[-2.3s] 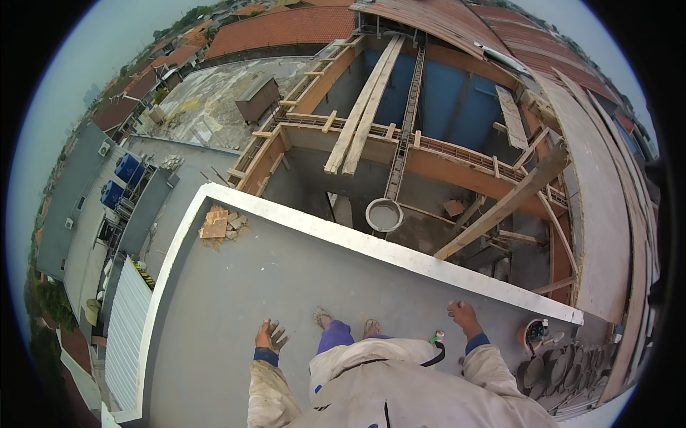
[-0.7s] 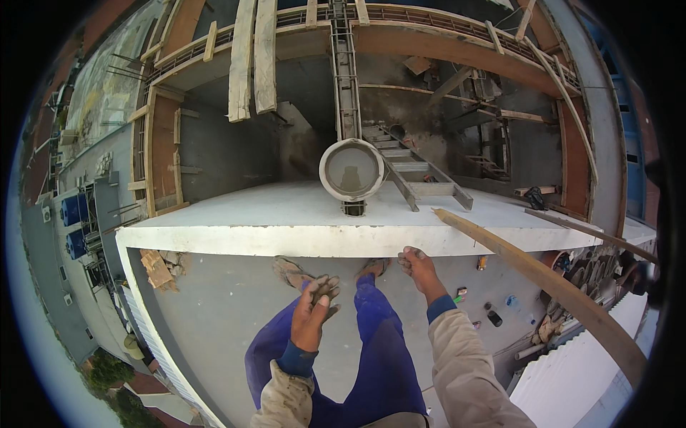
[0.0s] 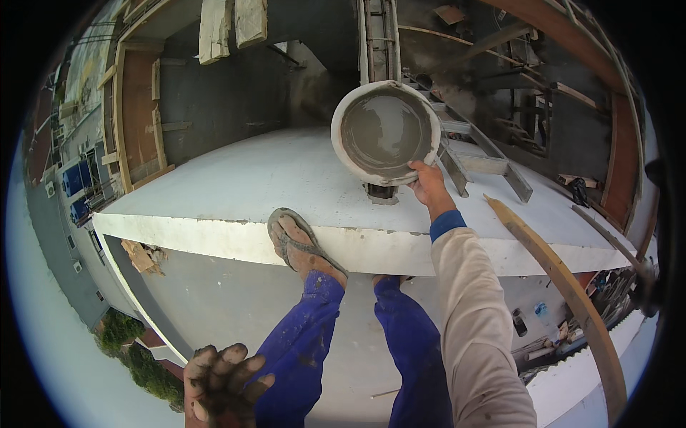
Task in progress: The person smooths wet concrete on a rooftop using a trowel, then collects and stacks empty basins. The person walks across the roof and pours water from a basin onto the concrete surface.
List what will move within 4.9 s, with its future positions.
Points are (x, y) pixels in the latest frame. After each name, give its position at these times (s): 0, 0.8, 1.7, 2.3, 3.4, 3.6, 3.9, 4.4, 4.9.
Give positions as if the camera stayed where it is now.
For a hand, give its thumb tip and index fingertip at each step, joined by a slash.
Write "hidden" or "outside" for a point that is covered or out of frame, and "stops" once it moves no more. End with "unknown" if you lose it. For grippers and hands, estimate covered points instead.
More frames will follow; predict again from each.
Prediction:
round cement-stained plastic basin: (386, 133) (445, 142) (450, 125) (483, 212) (511, 170) (499, 400) outside outside outside
left hand: (193, 389)/(214, 343) (372, 371)/(348, 323) (435, 352)/(406, 304) (416, 342)/(391, 299) (290, 418)/(282, 413) (274, 397)/(265, 389) (197, 331)/(185, 308) (288, 378)/(277, 349) (382, 413)/(376, 397)
right hand: (411, 159)/(416, 153) (465, 174)/(472, 167) (475, 166)/(482, 157) (485, 256)/(493, 240) (490, 222)/(493, 211) (489, 366)/(496, 348) outside outside outside

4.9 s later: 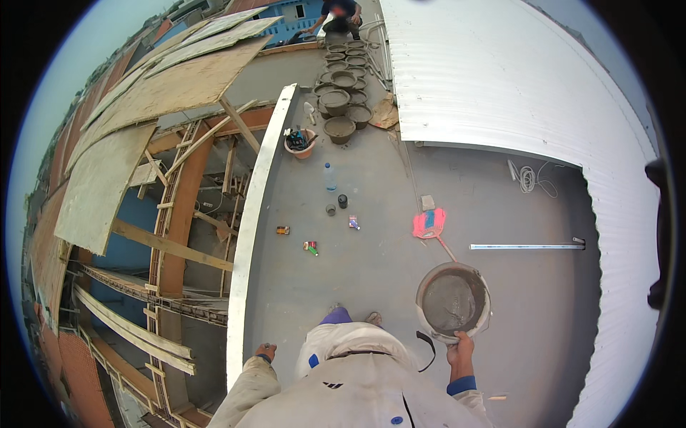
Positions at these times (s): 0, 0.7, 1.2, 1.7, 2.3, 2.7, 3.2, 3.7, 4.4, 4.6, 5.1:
round cement-stained plastic basin: (453, 302) (500, 257) (480, 160) (441, 91) (420, 65) (406, 60) (405, 61) (402, 56) (360, 41) (339, 46) (308, 78)
wooden-handled trowel: hidden hidden hidden (370, 68) (370, 68) (370, 68) (369, 68) (376, 62) (364, 75) (395, 91) (437, 122)
left hand: (275, 344)/(270, 346) (349, 179)/(339, 179) (347, 141)/(338, 146) (327, 144)/(323, 150) (355, 70)/(350, 75) (371, 75)/(367, 79) (375, 80)/(369, 82) (380, 74)/(380, 79) (388, 87)/(382, 95) (411, 92)/(407, 103) (427, 118)/(428, 127)
right hand: (456, 332)/(461, 325) (492, 278)/(491, 277) (481, 175)/(480, 177) (444, 99)/(446, 102) (423, 69)/(426, 72) (410, 57)/(413, 61) (404, 57)/(407, 61) (401, 54)/(403, 58) (376, 38)/(373, 41) (356, 42)/(356, 43) (321, 67)/(319, 68)

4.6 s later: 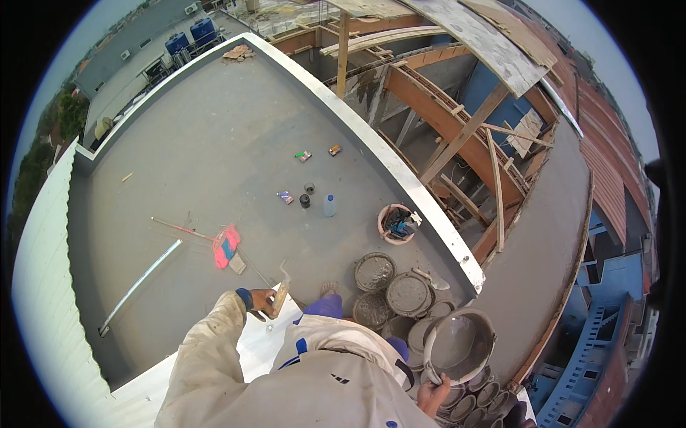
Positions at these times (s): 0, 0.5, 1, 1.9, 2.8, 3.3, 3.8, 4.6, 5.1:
round cement-stained plastic basin: (460, 346) (415, 215) (352, 153) (302, 83) (326, 39) (327, 40) (338, 53) (370, 50) (377, 45)
wooden-handled trowel: (284, 280) (212, 265) (181, 235) (193, 82) (232, 53) (248, 36) (257, 43) outside (328, 8)
left hand: (277, 315)/(278, 302) (236, 283)/(236, 280) (201, 250)/(200, 251) (191, 104)/(194, 102) (225, 67)/(226, 70) (240, 49)/(241, 51) (250, 56)/(249, 58) (321, 1)/(323, 2) (315, 19)/(316, 20)
right hand: (444, 375)/(444, 374) (423, 249)/(425, 249) (357, 174)/(360, 173) (294, 93)/(299, 95) (313, 42)/(317, 44) (312, 42)/(314, 43) (324, 53)/(326, 56) (356, 46)/(358, 50) (364, 42)/(365, 45)

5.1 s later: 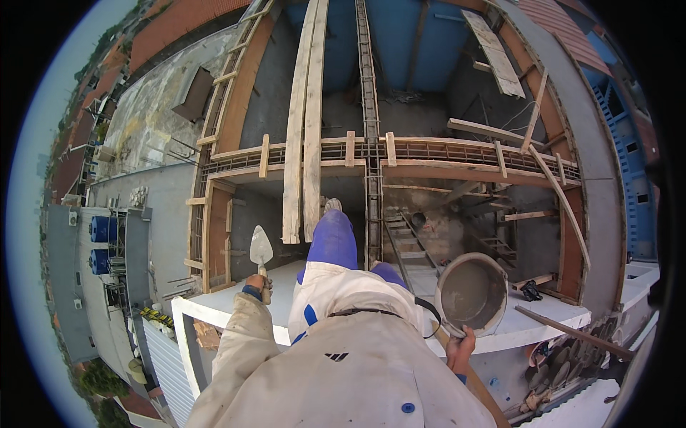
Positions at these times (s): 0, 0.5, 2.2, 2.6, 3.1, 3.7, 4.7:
round cement-stained plastic basin: (472, 294) (455, 266) (461, 178) (501, 169) (465, 162) (410, 165) (387, 138)
wooden-handled trowel: (262, 258) (260, 210) (317, 49) (326, 38) (254, 79) (287, 94) (270, 121)
left hand: (263, 279)/(267, 278) (256, 225)/(258, 229) (303, 50)/(303, 54) (306, 43)/(309, 43) (240, 83)/(241, 87) (273, 102)/(277, 101) (267, 129)/(268, 128)
right hand: (465, 326)/(466, 323) (442, 287)/(443, 286) (453, 173)/(453, 184) (489, 157)/(489, 165) (464, 152)/(465, 165) (414, 164)/(425, 166) (394, 124)/(406, 121)

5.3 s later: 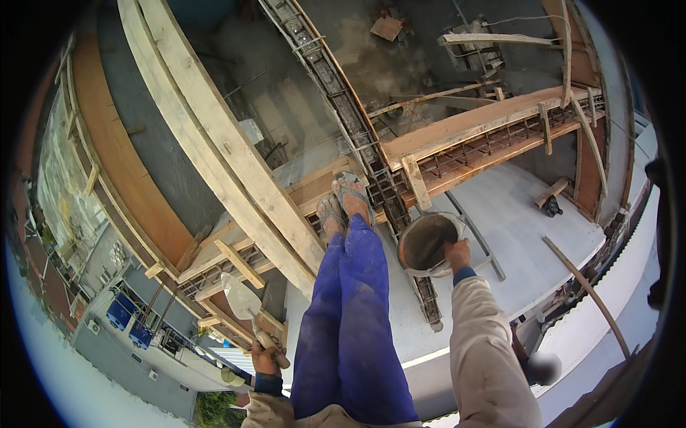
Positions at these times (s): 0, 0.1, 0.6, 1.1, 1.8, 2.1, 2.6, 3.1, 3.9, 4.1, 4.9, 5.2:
round cement-stained plastic basin: (431, 244) (427, 235) (437, 274) (446, 292) (565, 278) (550, 255) hidden hidden hidden hidden hidden hidden
wooden-handled trowel: (250, 312) (253, 307) (240, 306) (220, 265) (248, 190) (264, 178) (180, 226) (270, 187) (457, 45) (523, 47) (606, 152) (617, 224)
left hand: (274, 351)/(267, 337) (278, 348)/(272, 335) (263, 343)/(256, 330) (229, 309)/(226, 296) (224, 244)/(224, 231) (243, 253)/(246, 221) (187, 254)/(181, 247) (254, 244)/(253, 221) (431, 83)/(427, 80) (506, 83)/(496, 68) (604, 156)/(597, 145) (622, 215)/(614, 209)
right hand: (451, 244)/(464, 240) (446, 227)/(458, 221) (455, 263)/(461, 262) (442, 320)/(439, 315) (538, 314)/(532, 305) (400, 367)/(395, 362) (417, 375)/(413, 368) (439, 366)/(437, 356) (573, 309)/(567, 302) (576, 311)/(571, 303) (586, 298)/(578, 294) (614, 272)/(604, 266)

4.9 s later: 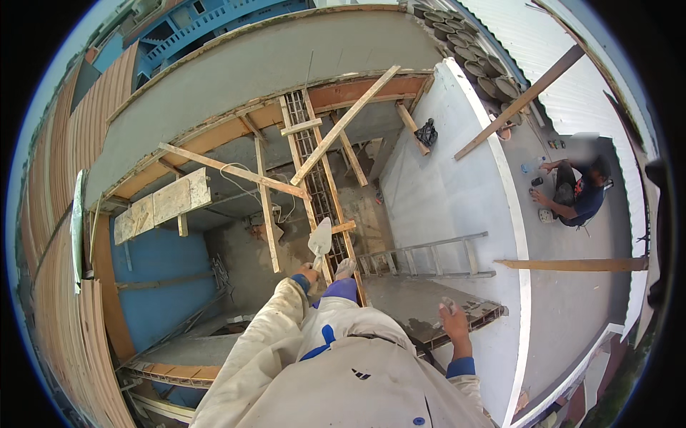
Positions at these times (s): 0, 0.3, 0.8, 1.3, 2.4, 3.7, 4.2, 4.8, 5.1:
wooden-handled trowel: (319, 246) (384, 235) (460, 320) (453, 330) (403, 351) (412, 328) (407, 305) (357, 308) (343, 298)
left hand: (321, 276)/(317, 269) (362, 269)/(365, 256) (416, 289)/(414, 271) (235, 301)/(225, 299) (298, 237)/(295, 236) (275, 236)/(268, 233) (284, 217)/(278, 217) (301, 177)/(301, 172) (320, 189)/(324, 182)
right hand: (442, 308)/(444, 302) (412, 297)/(412, 293) (449, 321)/(441, 319) (450, 346)/(454, 347) (394, 356)/(391, 360) (407, 335)/(401, 342) (398, 325)/(402, 332) (350, 318)/(350, 332) (329, 298)/(330, 309)

